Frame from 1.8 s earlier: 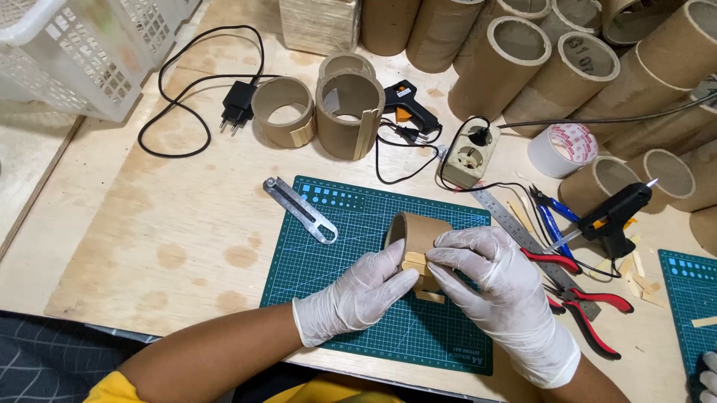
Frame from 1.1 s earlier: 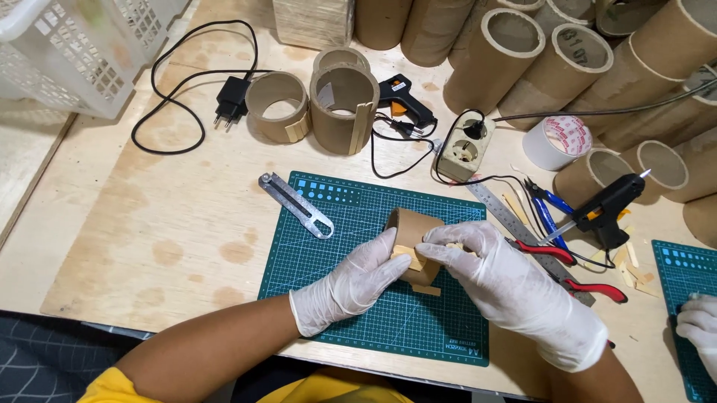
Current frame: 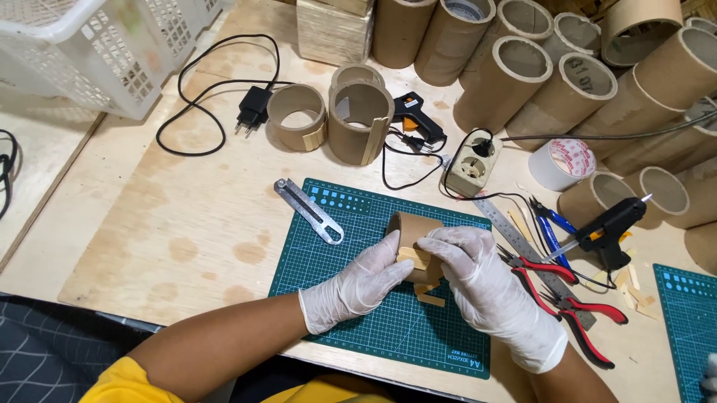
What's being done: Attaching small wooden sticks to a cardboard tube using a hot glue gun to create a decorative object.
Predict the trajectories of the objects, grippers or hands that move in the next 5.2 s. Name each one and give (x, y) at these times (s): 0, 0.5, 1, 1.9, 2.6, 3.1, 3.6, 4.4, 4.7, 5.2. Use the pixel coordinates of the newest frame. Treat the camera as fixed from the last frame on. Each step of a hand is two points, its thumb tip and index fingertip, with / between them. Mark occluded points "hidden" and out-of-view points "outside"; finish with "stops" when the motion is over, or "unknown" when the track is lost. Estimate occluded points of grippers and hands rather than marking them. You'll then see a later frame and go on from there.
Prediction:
short cardboard tube with wooden sticks: (416, 240) (414, 233) (414, 229) (417, 232) (421, 236) (422, 238) (421, 240) (434, 239) (398, 205) (379, 191)
small wooden stick: (412, 252) (406, 243) (404, 244) (410, 248) (414, 259) (415, 260) (423, 265) (427, 272) (463, 318) (421, 291)
left hand: (412, 261)/(426, 231) (409, 256)/(425, 221) (409, 253)/(422, 217) (411, 259)/(429, 221) (407, 260)/(422, 231) (412, 269)/(424, 238) (421, 271)/(432, 247) (417, 268)/(437, 239) (396, 226)/(414, 207) (373, 214)/(381, 176)
right hand: (447, 260)/(425, 240) (436, 267)/(416, 246) (429, 276)/(413, 248) (452, 268)/(434, 240) (433, 265)/(436, 252) (448, 266)/(439, 258) (440, 266)/(441, 257) (462, 273)/(464, 268) (494, 313)/(488, 312) (450, 285)/(451, 280)

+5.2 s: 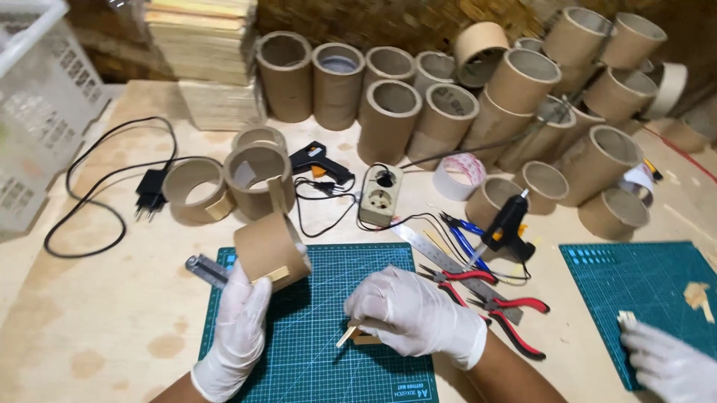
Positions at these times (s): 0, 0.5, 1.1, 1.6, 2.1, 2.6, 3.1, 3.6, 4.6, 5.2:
short cardboard tube with wooden sticks: (271, 252) (277, 251) (272, 256) (283, 266) (309, 275) (320, 280) (331, 280) stops
large black hot glue gun: (506, 228) (506, 228) (506, 228) (506, 228) (537, 212) (395, 291) (404, 289) (394, 292) (385, 295) (383, 295)
small wooden stick: (347, 335) (331, 321) stops
left hand: (265, 278)/(275, 235) (270, 276)/(285, 240) (271, 289)/(281, 242) (283, 299)/(291, 252) (307, 301)/(322, 263) (317, 310)/(329, 267) (328, 313)/(334, 272) stops
right hand: (357, 326)/(357, 321) (340, 324)/(346, 316) (427, 283)/(409, 264) (492, 259)/(527, 213) (517, 234)/(526, 214) (410, 287)/(384, 310) (416, 280)/(390, 280) (398, 317)/(384, 288) (388, 319)/(374, 294) (388, 321)/(373, 293)

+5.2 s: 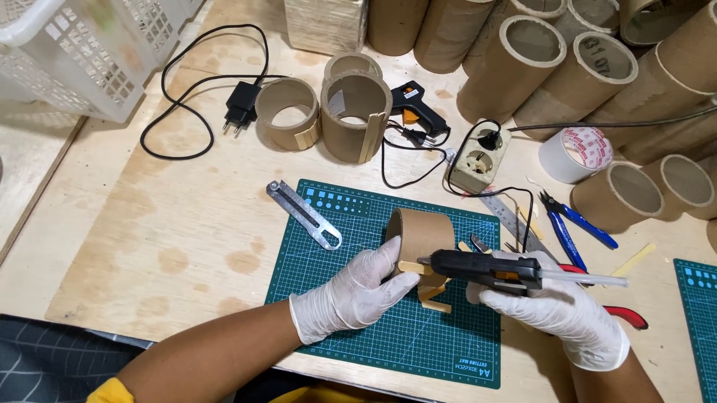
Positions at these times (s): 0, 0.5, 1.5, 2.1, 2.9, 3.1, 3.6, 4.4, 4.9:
short cardboard tube with wooden sticks: (421, 241) (420, 241) (419, 237) (405, 218) (395, 213) (394, 214) (390, 212) (410, 232) (414, 239)
large black hot glue gun: (486, 271) (485, 270) (485, 271) (543, 251) (624, 214) stops
small wooden stick: (405, 278) (405, 278) (405, 278) (405, 278) (405, 278) (405, 278) (405, 280) (454, 247) (435, 249)
left hand: (416, 276)/(425, 237) (415, 276)/(426, 236) (415, 273)/(423, 231) (405, 253)/(414, 220) (395, 245)/(402, 199) (393, 247)/(404, 200) (394, 243)/(404, 204) (404, 258)/(417, 214) (412, 270)/(425, 223)
right hand: (478, 297)/(462, 264) (475, 295)/(461, 268) (473, 298)/(464, 271) (523, 276)/(527, 234) (605, 245)/(643, 212) (626, 256)/(675, 209) (420, 286)/(413, 275) (465, 256)/(453, 241) (453, 254)/(447, 246)

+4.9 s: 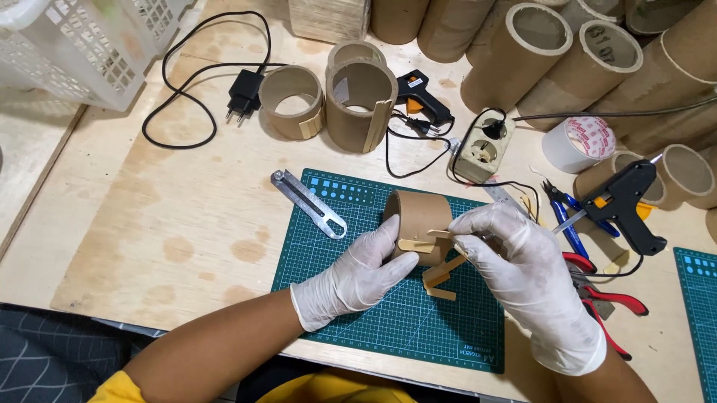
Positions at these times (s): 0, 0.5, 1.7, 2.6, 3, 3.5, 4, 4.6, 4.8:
short cardboard tube with wooden sticks: (419, 225) (419, 224) (418, 223) (419, 223) (417, 223) (410, 217) stops
small wooden stick: (440, 234) (421, 233) (412, 235) (410, 234) (408, 232) (401, 220) (397, 224) stops
left hand: (417, 255)/(429, 209) (418, 252)/(428, 210) (418, 249)/(430, 211) (417, 251)/(428, 215) (414, 248)/(427, 214) (402, 227)/(418, 195) (405, 225)/(416, 197) (393, 225)/(413, 195) (393, 224)/(414, 197)
right hand: (458, 239)/(452, 231) (451, 239)/(440, 227) (443, 238)/(432, 228) (445, 243)/(423, 231) (443, 250)/(419, 230) (463, 229)/(455, 214) (449, 242)/(429, 225) (453, 245)/(420, 225) (442, 244)/(415, 226)

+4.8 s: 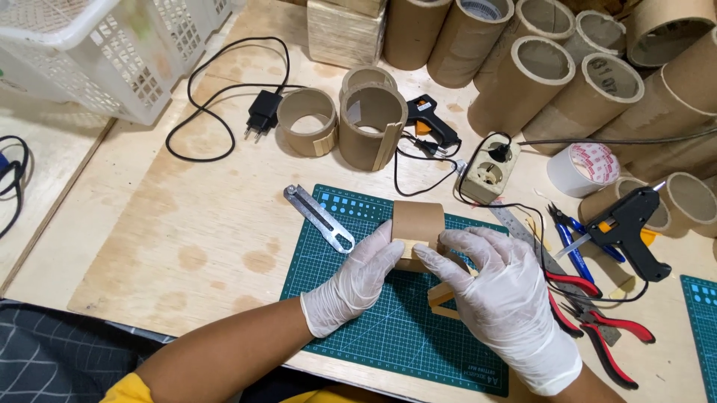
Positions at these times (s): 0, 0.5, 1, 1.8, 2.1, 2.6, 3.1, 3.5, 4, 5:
short cardboard tube with wooden sticks: (418, 233) (407, 225) (410, 225) (425, 234) (424, 234) (408, 220) (404, 216) (400, 212) (410, 221) (404, 216)
small wooden stick: (410, 243) (401, 229) (405, 232) (414, 247) (412, 246) (398, 224) (395, 226) (392, 222) (400, 229) (394, 228)
small wooden stick: (461, 282) (461, 282) (461, 282) (461, 282) (461, 282) (461, 282) (458, 281) (463, 309) stops
left hand: (401, 241)/(421, 216) (402, 237)/(420, 204) (409, 250)/(423, 207) (415, 256)/(435, 218) (412, 255)/(433, 217) (403, 224)/(419, 206) (398, 225)/(416, 203) (393, 224)/(409, 197) (402, 233)/(414, 198) (397, 231)/(409, 199)
right hand: (448, 263)/(422, 244) (507, 215)/(517, 166) (492, 227)/(480, 197) (440, 259)/(430, 243) (438, 259)/(426, 244) (504, 254)/(491, 236) (456, 287)/(453, 282) (469, 281)/(459, 262) (650, 281)/(679, 242) (592, 271)/(584, 267)

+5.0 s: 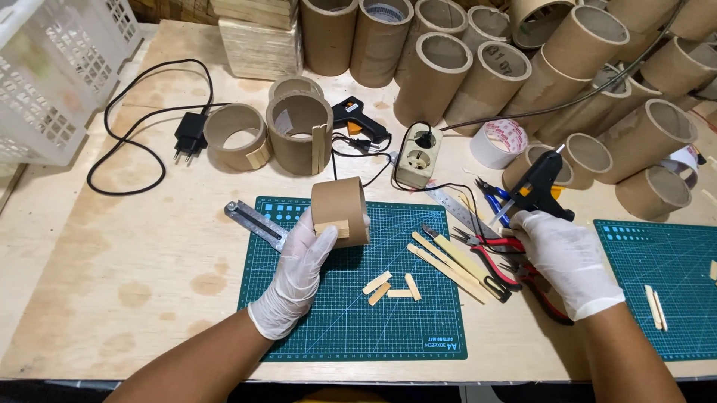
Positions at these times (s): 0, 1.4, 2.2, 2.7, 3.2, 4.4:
short cardboard tube with wooden sticks: (339, 212) (354, 225) (373, 235) (376, 239) (374, 240) (367, 233)
large black hot glue gun: (538, 187) (559, 179) (430, 225) (429, 227) (432, 229) (431, 253)
small wooden stick: (332, 224) (348, 234) (372, 253) (376, 259) (376, 260) (362, 256)
left hand: (333, 226)/(344, 195) (358, 250)/(362, 208) (367, 262)/(368, 223) (371, 265)/(368, 233) (372, 271)/(363, 226) (361, 260)/(360, 219)
right hand: (518, 231)/(512, 229) (546, 217)/(545, 181) (432, 232)/(428, 196) (414, 243)/(407, 201) (400, 254)/(407, 217) (430, 281)/(410, 258)

